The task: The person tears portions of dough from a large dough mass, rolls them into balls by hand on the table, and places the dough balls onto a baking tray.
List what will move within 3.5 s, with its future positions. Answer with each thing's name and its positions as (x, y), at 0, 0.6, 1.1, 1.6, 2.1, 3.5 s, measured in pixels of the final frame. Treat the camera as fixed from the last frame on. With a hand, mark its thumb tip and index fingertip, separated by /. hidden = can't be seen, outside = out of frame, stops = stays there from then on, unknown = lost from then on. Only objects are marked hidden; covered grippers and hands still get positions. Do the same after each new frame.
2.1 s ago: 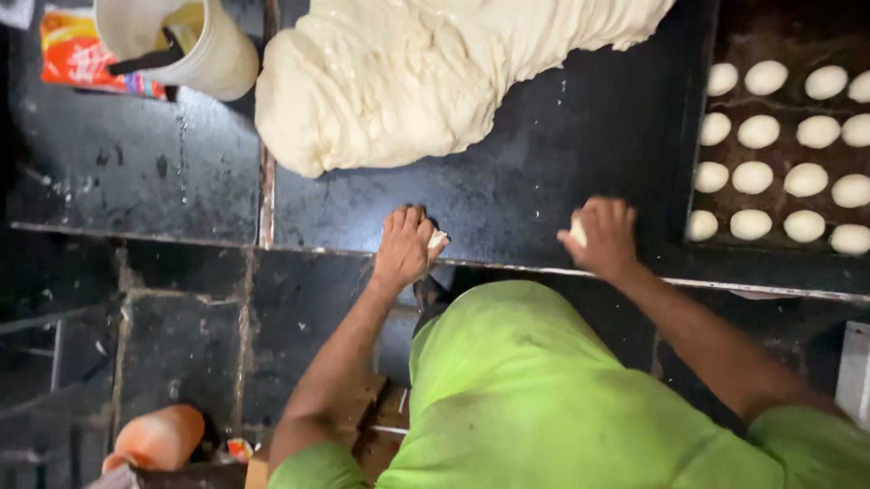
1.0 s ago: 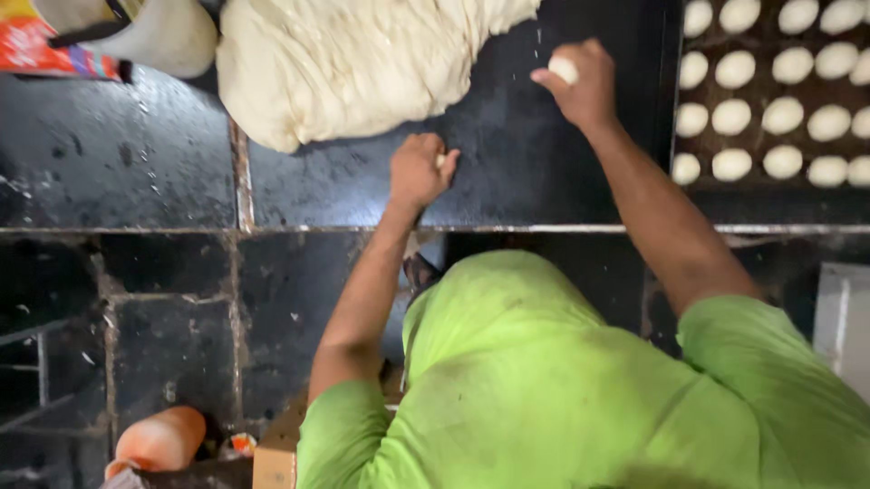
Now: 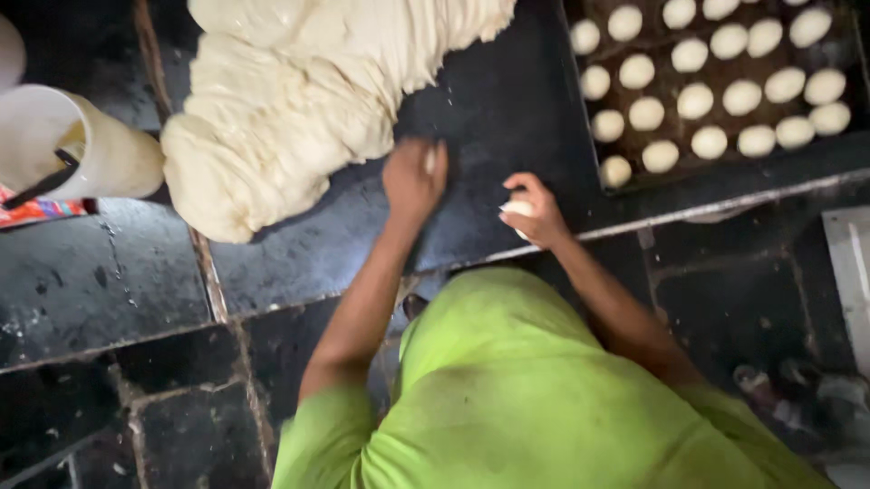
small white dough ball: (430, 160) (423, 230) (423, 244) (409, 254) (391, 258) (445, 231)
small white dough ball: (518, 213) (521, 212) (467, 221) (476, 223) (499, 223) (477, 210)
left hand: (438, 139)/(424, 135) (449, 228)/(422, 219) (439, 239)/(430, 219) (425, 236)/(423, 231) (409, 248)/(406, 241) (441, 264)/(440, 213)
right hand: (508, 215)/(512, 194) (511, 218)/(516, 197) (464, 222)/(460, 211) (470, 216)/(468, 211) (484, 218)/(483, 211) (478, 235)/(484, 189)

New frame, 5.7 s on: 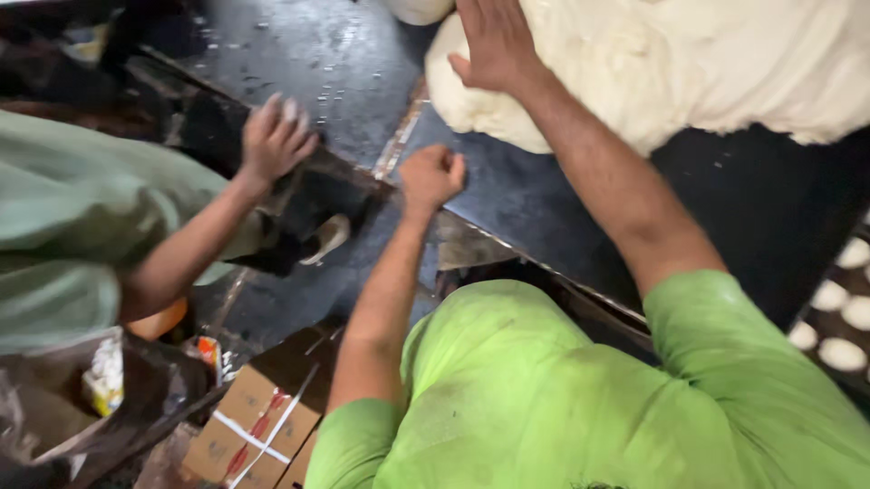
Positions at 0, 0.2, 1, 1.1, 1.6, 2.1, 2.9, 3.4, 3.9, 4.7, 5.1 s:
small white dough ball: hidden hidden hidden hidden hidden (645, 227) (655, 256) (655, 256) (688, 264) (658, 291) (687, 284)
small white dough ball: hidden hidden hidden hidden hidden hidden (563, 203) (550, 248) (592, 217) (611, 232) (582, 245)
left hand: (462, 157)/(450, 163) (464, 165)/(449, 165) (459, 169)/(451, 170) (460, 164)/(453, 168) (469, 168)/(463, 172) (545, 236)/(537, 237) (579, 204)/(554, 210) (565, 267)/(543, 240) (599, 227)/(584, 217) (637, 219)/(605, 225) (588, 265)/(578, 238)

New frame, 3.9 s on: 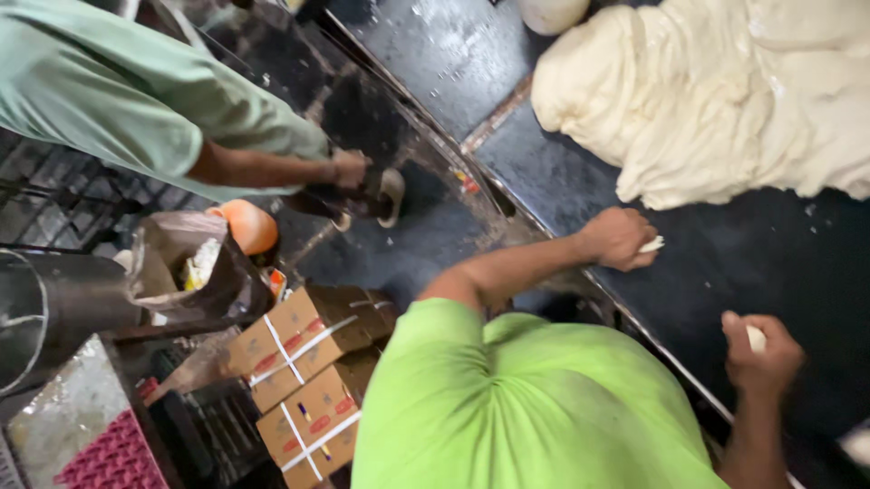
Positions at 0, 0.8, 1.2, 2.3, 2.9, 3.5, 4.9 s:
small white dough ball: (754, 338) (710, 356) (747, 359) (735, 282) (676, 359) (766, 277) (749, 301)
small white dough ball: (650, 244) (663, 258) (628, 262) (697, 246) (626, 282) (632, 236) (686, 245)
left hand: (655, 255)/(642, 242) (692, 248)/(660, 252) (628, 280)/(627, 256) (701, 267)/(704, 254) (642, 291)/(652, 286) (656, 252)/(652, 244) (689, 281)/(708, 259)
right hand: (719, 324)/(735, 337) (712, 315)/(716, 305) (740, 355)/(756, 336) (736, 277)/(766, 272) (697, 347)/(704, 342) (760, 261)/(776, 267) (746, 293)/(775, 287)

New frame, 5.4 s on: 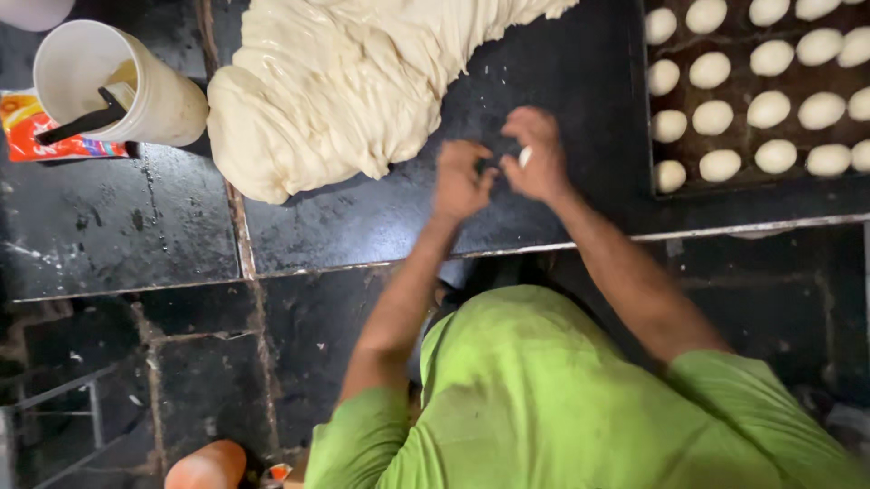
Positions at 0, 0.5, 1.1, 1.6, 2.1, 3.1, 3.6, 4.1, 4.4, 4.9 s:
small white dough ball: (525, 156) (519, 172) (529, 189) (630, 146) hidden hidden hidden hidden hidden outside
small white dough ball: (472, 170) (472, 181) (499, 191) (560, 131) outside hidden hidden hidden hidden outside
left hand: (490, 183)/(483, 169) (483, 179)/(479, 171) (499, 224)/(492, 172) (559, 146)/(561, 117) outside (398, 237)/(380, 216) (268, 323)/(267, 307) (390, 213)/(387, 222) (413, 234)/(400, 239) (398, 221)/(395, 232)
right hand: (516, 164)/(517, 140) (512, 178)/(515, 157) (516, 219)/(528, 168) (615, 170)/(617, 143) unknown

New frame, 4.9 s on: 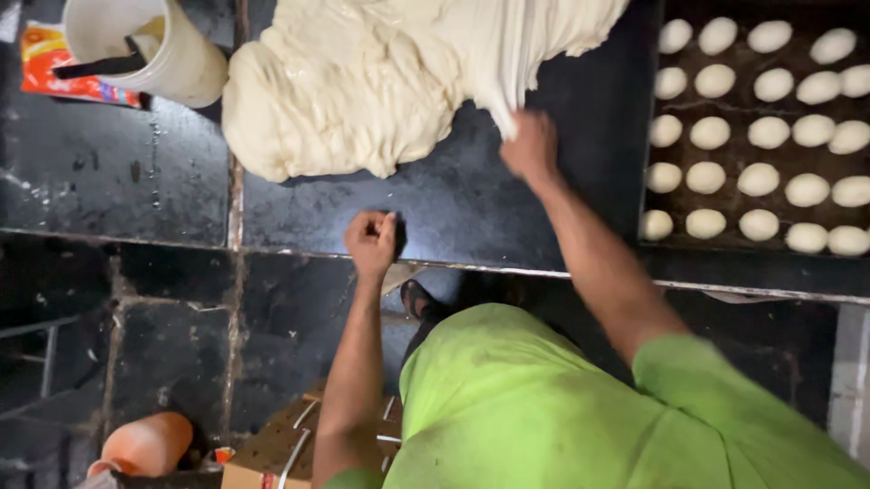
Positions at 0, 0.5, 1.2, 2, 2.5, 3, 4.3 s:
small white dough ball: (510, 125) (639, 306) (496, 215) (500, 223) (510, 227) (555, 201) (558, 243)
small white dough ball: hidden hidden (379, 348) (364, 97) (480, 223) (422, 174) (378, 251)
left hand: (391, 211)/(385, 222) (407, 123)/(384, 125) (377, 345)/(377, 352) (386, 98)/(369, 82) (492, 230)/(492, 198) (447, 176)/(421, 168) (389, 253)/(375, 239)
right hand: (510, 137)/(511, 123) (635, 280)/(605, 234) (482, 223)/(494, 204) (496, 226)/(499, 214) (501, 219)/(493, 214) (548, 212)/(545, 198) (545, 254)/(543, 236)

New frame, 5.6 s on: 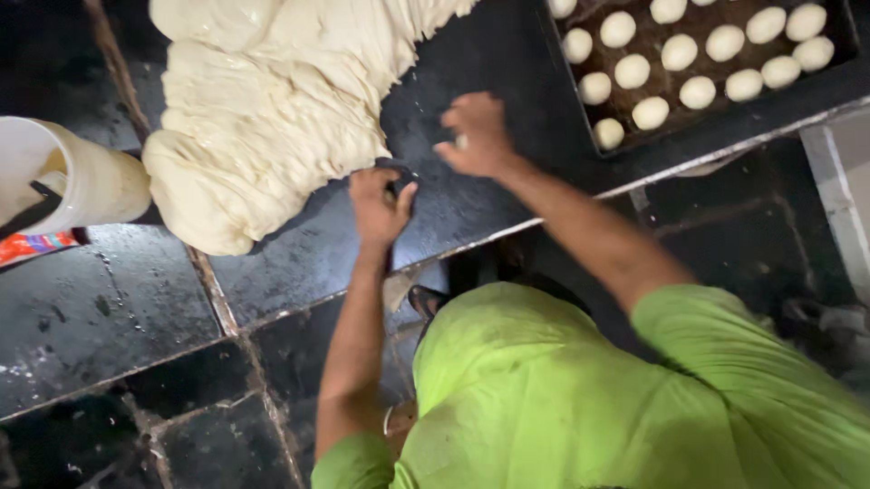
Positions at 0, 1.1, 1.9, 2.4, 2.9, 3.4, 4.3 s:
small white dough ball: hidden outside (573, 166) (577, 151) (553, 194) (503, 188) (546, 28)
small white dough ball: (461, 140) (476, 190) stops
small white dough ball: (390, 190) (371, 230) stops
left hand: (412, 197)/(395, 189) (410, 245)/(415, 247) (549, 107)/(615, 37) (583, 88)/(632, 46) (492, 173)/(582, 76) (430, 196)/(517, 102) (355, 232)/(412, 155)
right hand: (449, 159)/(455, 135) outside (613, 160)/(626, 143) (633, 129)/(653, 99) (586, 190)/(606, 170) (493, 231)/(533, 172) (584, 36)/outside

